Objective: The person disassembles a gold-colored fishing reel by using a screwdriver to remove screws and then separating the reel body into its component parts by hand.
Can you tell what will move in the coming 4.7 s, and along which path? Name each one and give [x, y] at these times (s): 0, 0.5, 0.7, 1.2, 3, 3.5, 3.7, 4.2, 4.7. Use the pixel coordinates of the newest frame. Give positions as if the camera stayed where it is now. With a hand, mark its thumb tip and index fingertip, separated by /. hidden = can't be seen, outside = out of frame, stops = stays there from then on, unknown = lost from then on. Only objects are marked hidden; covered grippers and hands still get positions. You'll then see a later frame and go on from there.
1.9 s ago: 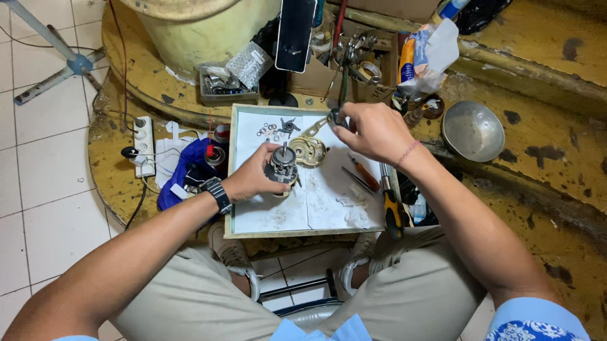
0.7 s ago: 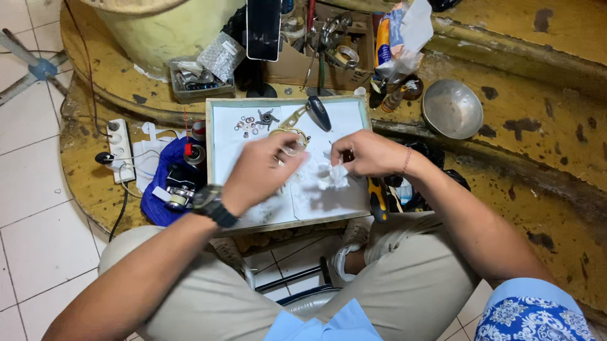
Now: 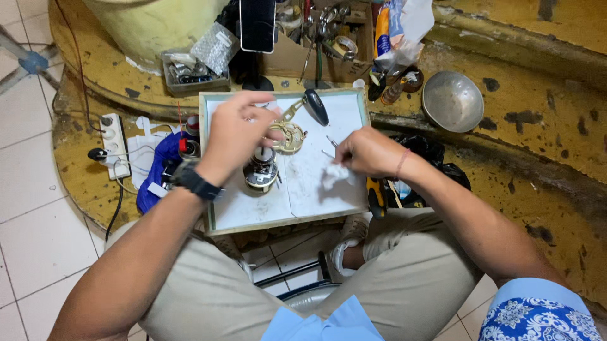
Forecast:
gold reel side plate: [287, 138] [280, 138] [278, 136] [290, 119] [284, 104] [288, 124] [289, 131] stops
crumpled white tissue: [336, 174] [348, 190] stops
left hand: [280, 113]/[275, 100] [236, 82]/[239, 75] [239, 83]/[242, 76] [248, 97]/[251, 90] [245, 81]/[296, 83] [249, 87]/[309, 105] [259, 95]/[307, 108] [256, 97]/[301, 111] [261, 94]/[289, 104]
right hand: [342, 164]/[336, 165] [288, 158]/[287, 120] [285, 157]/[284, 121] [286, 136]/[297, 106] unknown

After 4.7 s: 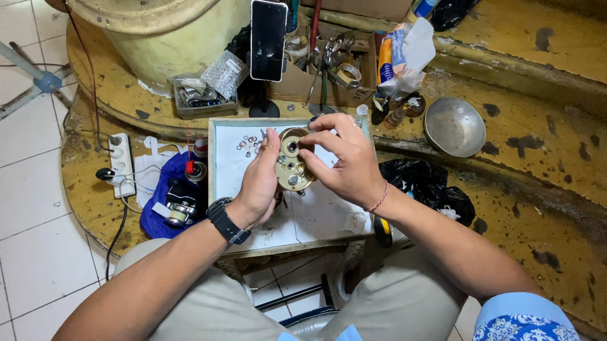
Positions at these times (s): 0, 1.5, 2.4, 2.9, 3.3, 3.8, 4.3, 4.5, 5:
gold reel side plate: [294, 160] [299, 162] [276, 143] [288, 146] [298, 163] stops
left hand: [272, 127]/[298, 135] [276, 128]/[312, 138] [246, 116]/[275, 112] [277, 131]/[283, 119] [315, 193]/[306, 129] [322, 188]/[314, 138] stops
right hand: [302, 147]/[302, 141] [301, 146]/[312, 127] [298, 165]/[312, 152] [317, 151]/[317, 146] [326, 154]/[322, 153] [329, 151]/[321, 150] [328, 149]/[322, 150] [328, 150]/[322, 148] [329, 148]/[321, 144]

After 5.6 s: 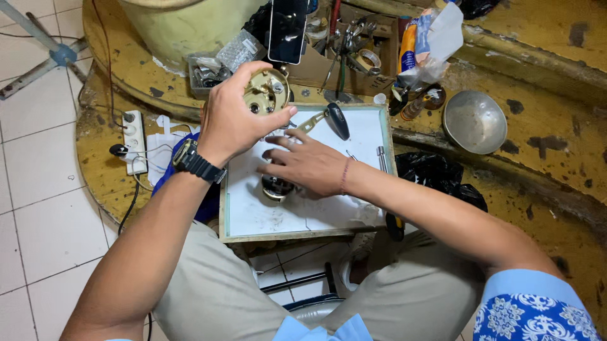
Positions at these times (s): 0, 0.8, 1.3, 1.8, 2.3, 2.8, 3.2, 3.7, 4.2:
fishing reel body with exposed gears: [276, 185] [247, 174] [244, 171] [249, 159] stops
gold reel side plate: [266, 94] [260, 92] [262, 94] [282, 112] [318, 164] [305, 139] [302, 111] [302, 117] [296, 121]
left hand: [291, 109]/[270, 71] [288, 109]/[265, 67] [290, 111]/[267, 67] [309, 135]/[286, 83] [343, 176]/[321, 159] [310, 133]/[305, 120] [279, 102]/[300, 93] [275, 103]/[299, 98] [265, 108]/[290, 100]
right hand: [300, 189]/[263, 169] [260, 164]/[234, 157] [247, 168]/[234, 145] [306, 162]/[303, 140] [355, 144]/[361, 149] [323, 41]/[313, 40] [300, 28]/[303, 33] [295, 29]/[294, 27] [302, 28]/[296, 21]

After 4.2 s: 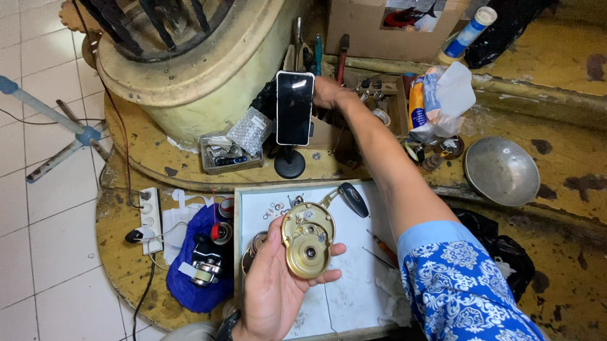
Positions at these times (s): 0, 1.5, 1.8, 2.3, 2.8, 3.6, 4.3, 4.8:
gold reel side plate: [308, 240] [327, 280] [335, 288] [340, 282] [312, 274] [311, 272] [312, 272] [320, 272]
blue-handled screwdriver: hidden outside outside outside [394, 340] outside stops
metal tweezers: [377, 257] [377, 257] [377, 257] [377, 257] [377, 257] [377, 257] [394, 245] [372, 259]
left hand: [273, 233]/[301, 213] [304, 261]/[329, 250] [307, 263]/[330, 254] [367, 316]/[326, 244] [305, 273]/[336, 258] [301, 272]/[333, 245] [302, 269]/[332, 245] [311, 271]/[339, 254]
right hand: [307, 102]/[301, 97] [383, 252]/[380, 253] [358, 272]/[362, 280] [359, 269]/[359, 272] [376, 266]/[373, 258] [396, 245]/[397, 244] [403, 240]/[411, 232] [369, 279]/[363, 273]

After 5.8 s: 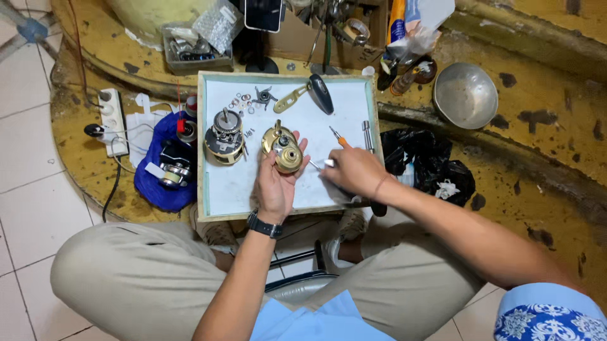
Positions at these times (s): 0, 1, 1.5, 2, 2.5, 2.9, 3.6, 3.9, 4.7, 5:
gold reel side plate: [282, 150] [276, 120] [277, 121] [277, 121] [276, 123] [275, 127] [289, 155] stops
metal tweezers: [329, 163] [316, 138] [313, 142] [312, 142] [315, 139] [315, 137] [327, 118] [314, 126] [318, 113] [321, 128]
left hand: [274, 149]/[281, 131] [281, 131]/[272, 112] [286, 133]/[271, 114] [284, 133]/[276, 115] [283, 131]/[271, 117] [282, 131]/[271, 119] [295, 151]/[293, 144] [289, 145]/[283, 139] [292, 131]/[298, 125] [304, 136]/[306, 134]
right hand: [325, 167]/[333, 164] [316, 144]/[315, 137] [311, 146]/[312, 143] [311, 147]/[311, 145] [315, 142]/[314, 141] [313, 143]/[311, 136] [323, 128]/[323, 125] [314, 130]/[312, 131] [300, 131]/[299, 119] [294, 137]/[296, 127]

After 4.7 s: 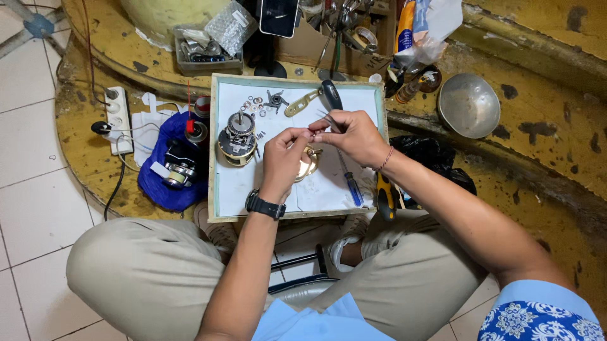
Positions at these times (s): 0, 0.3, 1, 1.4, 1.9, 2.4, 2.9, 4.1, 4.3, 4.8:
gold reel side plate: [305, 164] [305, 164] [305, 164] [305, 164] [305, 164] [305, 164] [305, 164] [299, 164] [307, 157] [314, 148]
metal tweezers: [331, 122] [334, 137] [327, 151] [325, 152] [328, 148] [315, 118] [271, 113] [302, 150] [310, 140] [364, 113]
small metal retaining ring: [312, 135] [319, 142] hidden hidden hidden hidden [270, 131] stops
left hand: [305, 139]/[311, 133] [318, 145]/[319, 142] [308, 139]/[310, 135] [307, 139]/[310, 136] [316, 142]/[318, 140] [343, 174]/[340, 179] [334, 202]/[328, 209] [273, 156]/[277, 167] [280, 134]/[306, 146] [294, 133]/[325, 139]
right hand: [313, 139]/[312, 128] [307, 145]/[310, 135] [309, 158]/[301, 130] [312, 157]/[307, 131] [312, 149]/[308, 135] [308, 128]/[305, 124] [272, 131]/[274, 128] [311, 176]/[299, 144] [318, 168]/[304, 133] [348, 126]/[350, 116]

